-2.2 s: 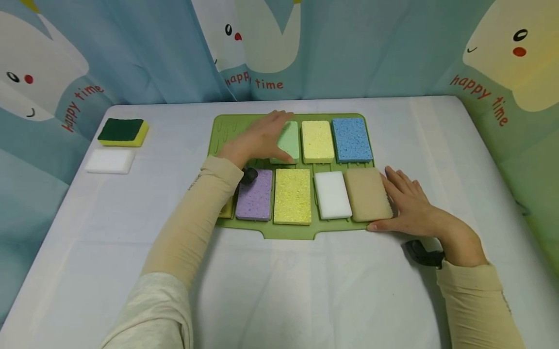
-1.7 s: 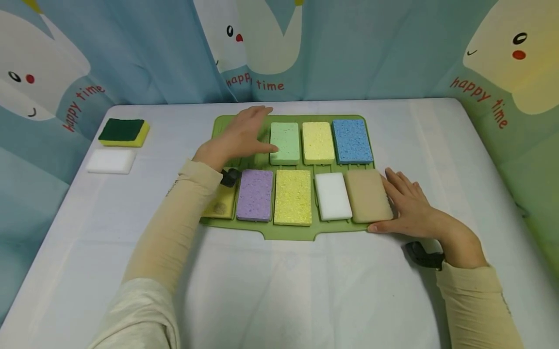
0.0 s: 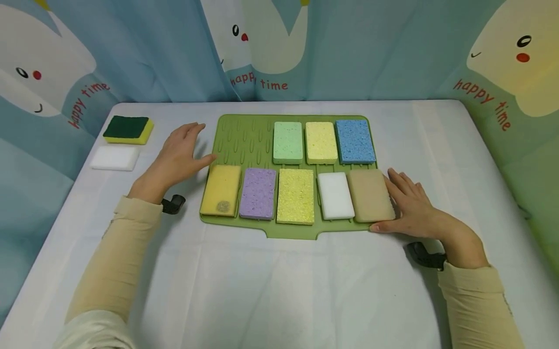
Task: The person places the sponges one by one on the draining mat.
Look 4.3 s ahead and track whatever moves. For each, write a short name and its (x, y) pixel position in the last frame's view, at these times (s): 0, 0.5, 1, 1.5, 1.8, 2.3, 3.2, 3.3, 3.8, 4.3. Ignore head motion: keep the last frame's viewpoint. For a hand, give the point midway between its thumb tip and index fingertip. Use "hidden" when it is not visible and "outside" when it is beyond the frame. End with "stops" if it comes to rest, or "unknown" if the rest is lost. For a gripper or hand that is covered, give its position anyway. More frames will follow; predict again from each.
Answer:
white rectangular sponge: (114, 157) (114, 157) (114, 157) hidden hidden hidden (117, 150) (117, 150) (120, 146) (132, 140)
left hand: (219, 140) (185, 142) (155, 138) (136, 141) (130, 147) (129, 150) (128, 148) (128, 148) (131, 139) (141, 129)

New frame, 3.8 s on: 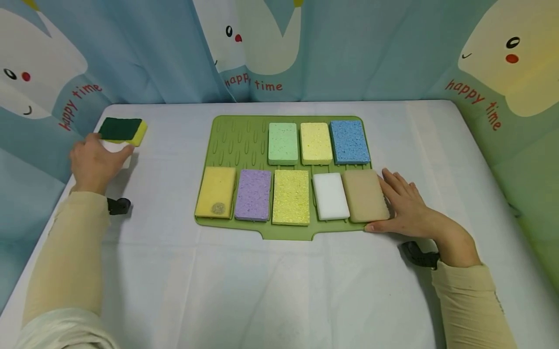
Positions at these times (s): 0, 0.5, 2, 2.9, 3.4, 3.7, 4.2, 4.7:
white rectangular sponge: (112, 148) (124, 142) (164, 132) (182, 132) (195, 132) (204, 132) (219, 133) (238, 139)
left hand: (123, 141) (134, 130) (177, 123) (201, 130) (212, 130) (220, 131) (238, 133) (258, 140)

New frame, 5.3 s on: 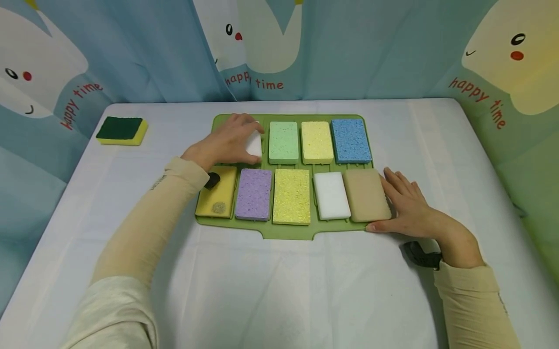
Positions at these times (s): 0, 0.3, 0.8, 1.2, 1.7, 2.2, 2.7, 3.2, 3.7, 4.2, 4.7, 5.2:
yellow sponge with dark green scouring pad: (121, 131) (121, 131) (121, 131) (121, 131) (121, 131) (121, 131) (121, 131) (121, 131) (123, 127) (126, 127) (132, 130) (132, 134)
left hand: (273, 147) (276, 143) (279, 140) (276, 139) (254, 120) (224, 111) (183, 109) (153, 117) (150, 123) (155, 128) (152, 129) (144, 130)

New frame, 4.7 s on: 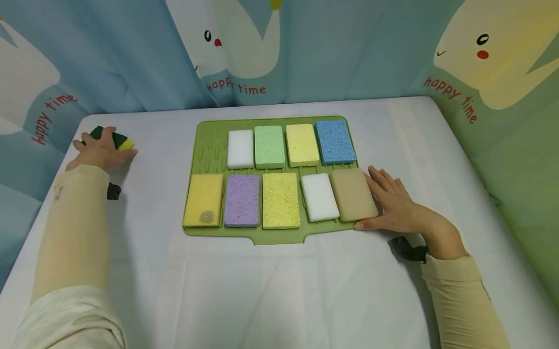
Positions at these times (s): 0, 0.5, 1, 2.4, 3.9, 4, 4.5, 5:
yellow sponge with dark green scouring pad: (110, 141) (111, 144) (114, 144) (147, 142) (187, 137) (190, 138) (205, 145) hidden
left hand: (133, 138) (123, 139) (130, 137) (168, 137) (209, 140) (212, 141) (226, 146) unknown

